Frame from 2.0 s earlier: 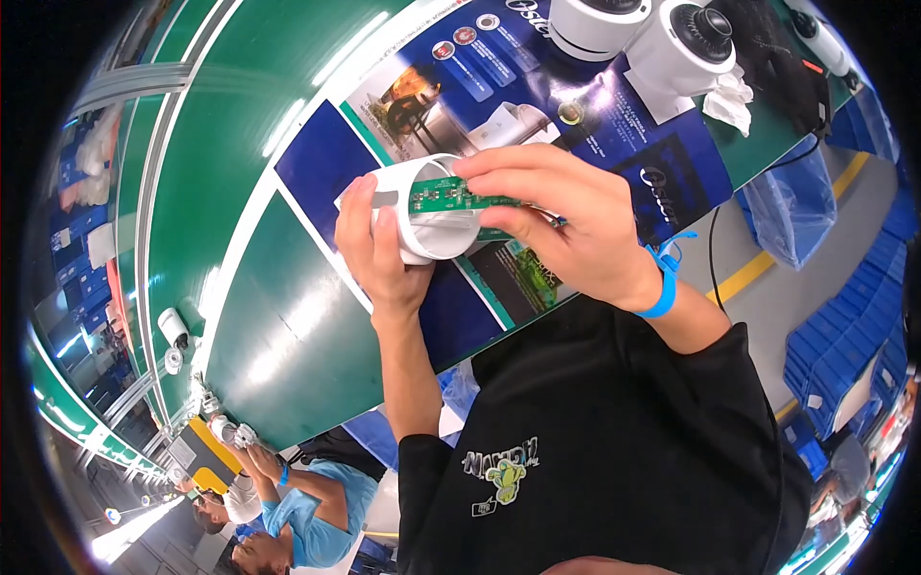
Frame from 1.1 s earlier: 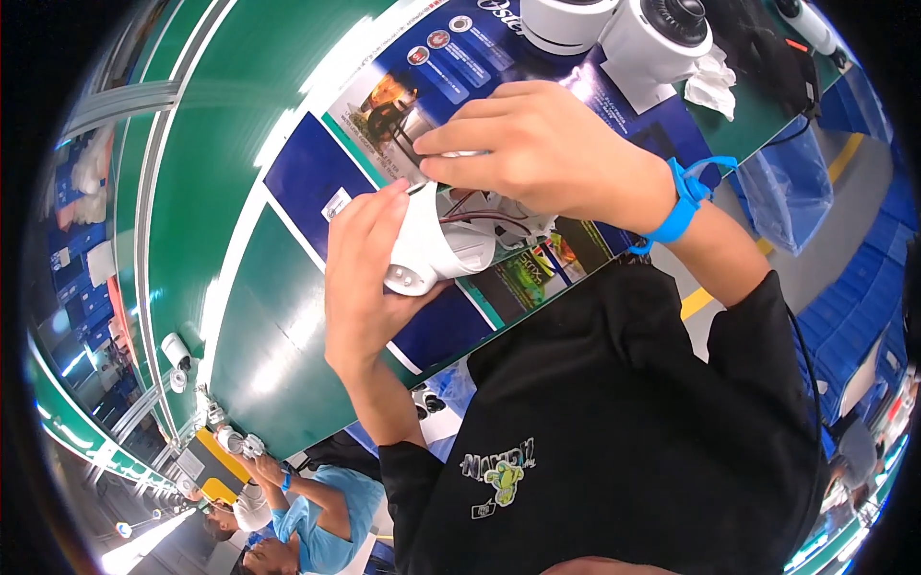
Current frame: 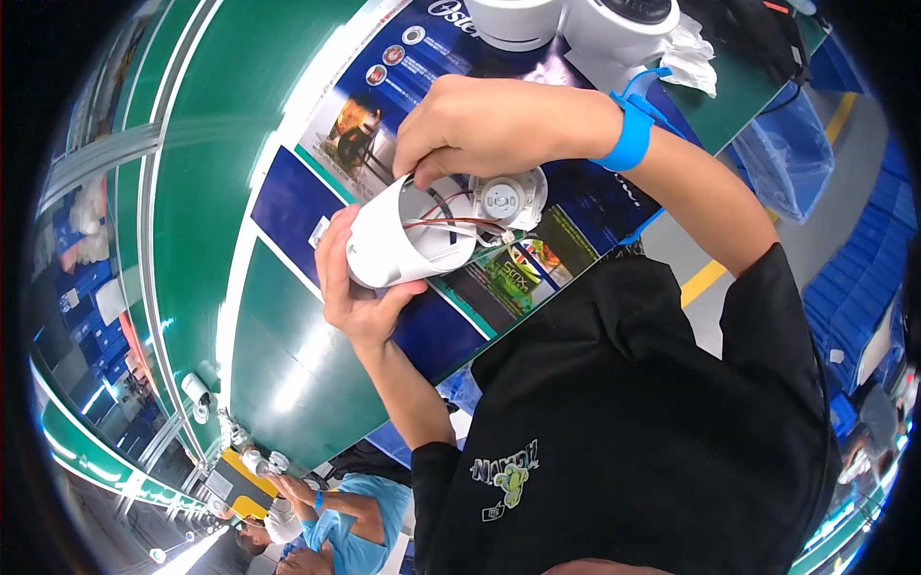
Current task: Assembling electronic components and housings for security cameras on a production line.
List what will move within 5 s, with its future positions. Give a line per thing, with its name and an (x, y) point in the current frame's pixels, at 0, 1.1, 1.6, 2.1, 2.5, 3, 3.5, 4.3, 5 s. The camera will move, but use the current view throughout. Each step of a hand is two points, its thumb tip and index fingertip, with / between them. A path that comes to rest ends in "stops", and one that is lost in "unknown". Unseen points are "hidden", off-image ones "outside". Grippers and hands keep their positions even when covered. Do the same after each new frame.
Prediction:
green circuit board: (499, 241) (500, 252) (492, 272) (489, 277) (492, 270) (487, 277) (481, 281) (473, 280) (440, 270)
left hand: (436, 286)/(347, 222) (435, 289)/(354, 216) (429, 302)/(367, 216) (424, 310)/(369, 216) (425, 307)/(371, 215) (422, 304)/(368, 214) (420, 303)/(366, 211) (416, 299)/(362, 211) (417, 294)/(357, 210)
right hand: (424, 186)/(412, 172) (501, 322)/(490, 310) (521, 269)/(511, 259) (525, 267)/(525, 256) (522, 262)/(526, 251) (522, 270)/(529, 259) (518, 284)/(521, 270) (506, 293)/(507, 276) (487, 285)/(469, 270)

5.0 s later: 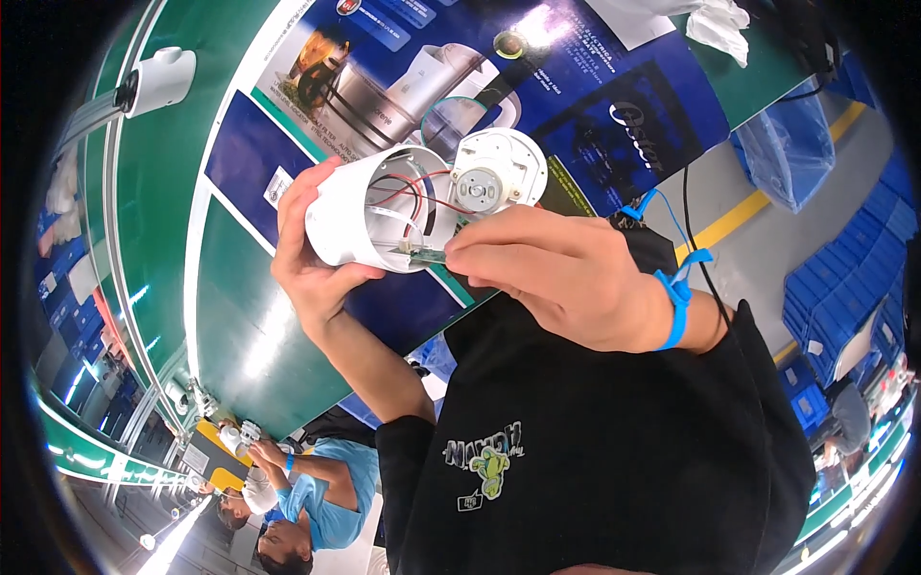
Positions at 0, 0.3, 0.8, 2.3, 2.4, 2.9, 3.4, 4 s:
white cylindrical housing: (377, 210) (380, 209) (376, 194) (367, 178) (368, 179) (370, 169) (372, 165) (374, 159)
green circuit board: (424, 254) (428, 252) (410, 238) (451, 216) (450, 217) (452, 204) (451, 196) hidden
left hand: (395, 278)/(319, 179) (397, 275)/(318, 176) (385, 265)/(320, 164) (377, 247)/(308, 148) (377, 248)/(308, 148) (378, 240)/(312, 140) unknown
right hand: (485, 277)/(466, 263) (503, 274)/(469, 260) (483, 268)/(458, 242) (546, 217)/(512, 204) (548, 219)/(511, 208) (554, 210)/(510, 195) (543, 230)/(521, 188) (459, 205)/(460, 193)

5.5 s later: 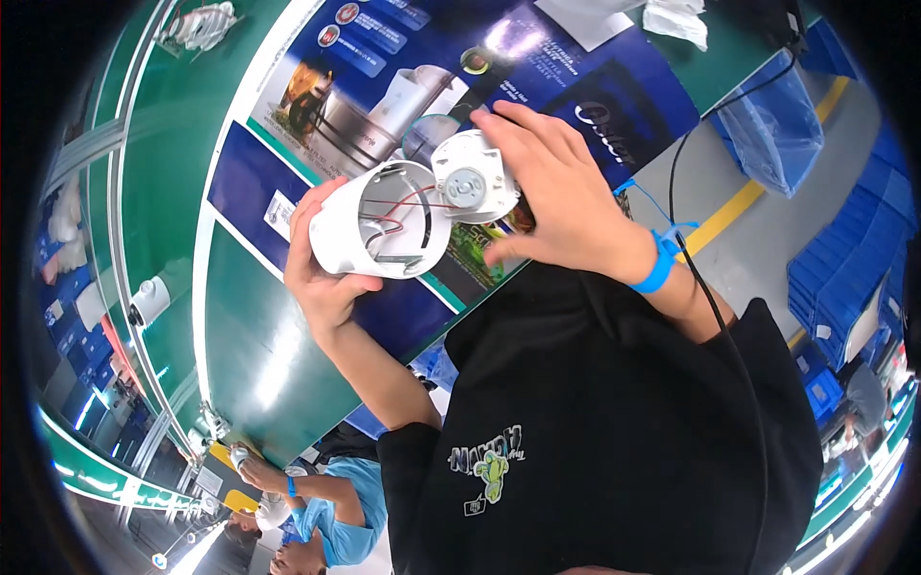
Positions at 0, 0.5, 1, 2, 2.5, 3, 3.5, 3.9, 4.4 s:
white cylindrical housing: (378, 223) (365, 212) (342, 214) (353, 237) (339, 198) (328, 201) (328, 202) (333, 209) (336, 215)
green circuit board: (397, 260) hidden hidden hidden hidden (311, 177) (313, 179) (316, 184) (314, 187)
round white motor module with wires: (476, 175) (439, 197) (354, 204) (295, 220) (276, 215) (278, 215) (280, 220) (298, 224) (306, 224)
left hand: (387, 288)/(325, 193) (397, 269)/(329, 183) (354, 263)/(299, 193) (289, 277)/(298, 196) (300, 226)/(253, 174) (288, 197)/(258, 171) (303, 199)/(267, 175) (316, 208)/(285, 179) (355, 219)/(293, 159)
right hand: (490, 232)/(485, 126) (475, 228)/(409, 147) (387, 225)/(305, 188) (353, 275)/(244, 203) (334, 239)/(293, 172) (331, 234)/(294, 163) (330, 235)/(293, 166) (334, 237)/(294, 168) (322, 236)/(293, 171)

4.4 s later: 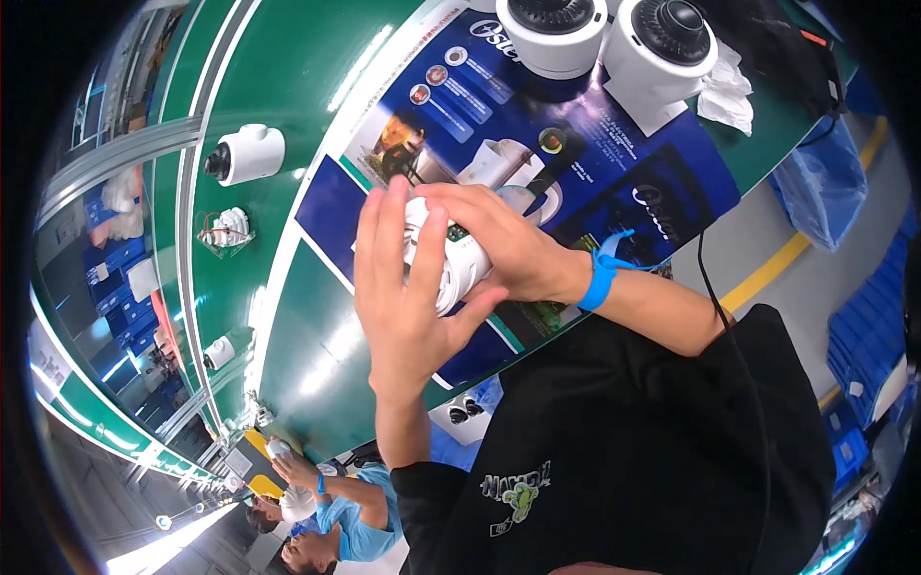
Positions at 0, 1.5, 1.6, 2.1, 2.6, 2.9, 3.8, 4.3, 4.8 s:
white cylindrical housing: (458, 256) (300, 54) stops
left hand: (507, 284)/(447, 200) (288, 3)/(270, 14) (278, 20)/(258, 20) (570, 380)/(563, 372) (549, 330)/(544, 315) (526, 350)/(533, 328) (428, 148)/(419, 142) stops
right hand: (448, 285)/(428, 205) (487, 187)/(469, 139) (489, 175)/(474, 133) (495, 136)/(485, 121) (494, 130)/(485, 119) (475, 159)/(471, 148) (439, 138)/(412, 112) stops

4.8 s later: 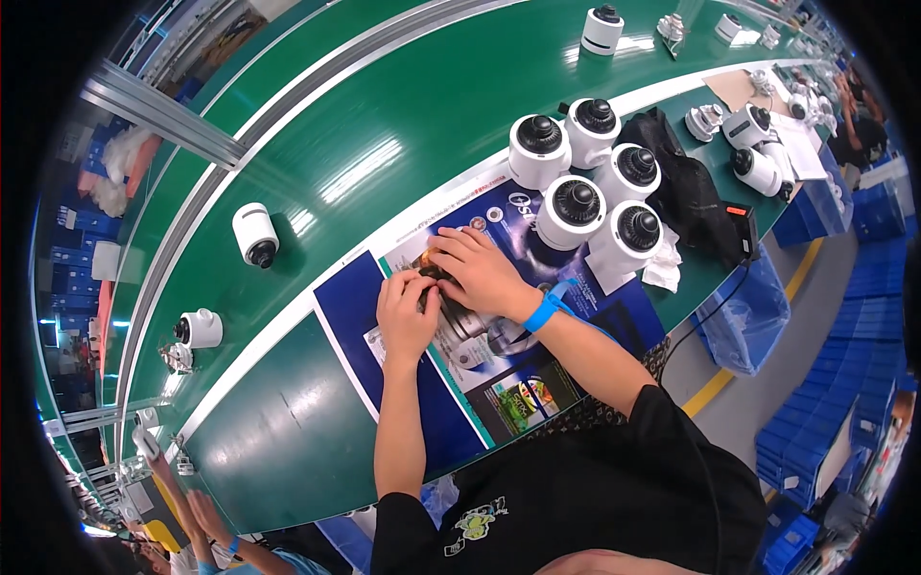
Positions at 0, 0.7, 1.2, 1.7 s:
left hand: (433, 289)/(429, 283) (433, 286)/(413, 252) (435, 286)/(412, 254) unknown
right hand: (444, 284)/(433, 257) (441, 276)/(439, 236) stops

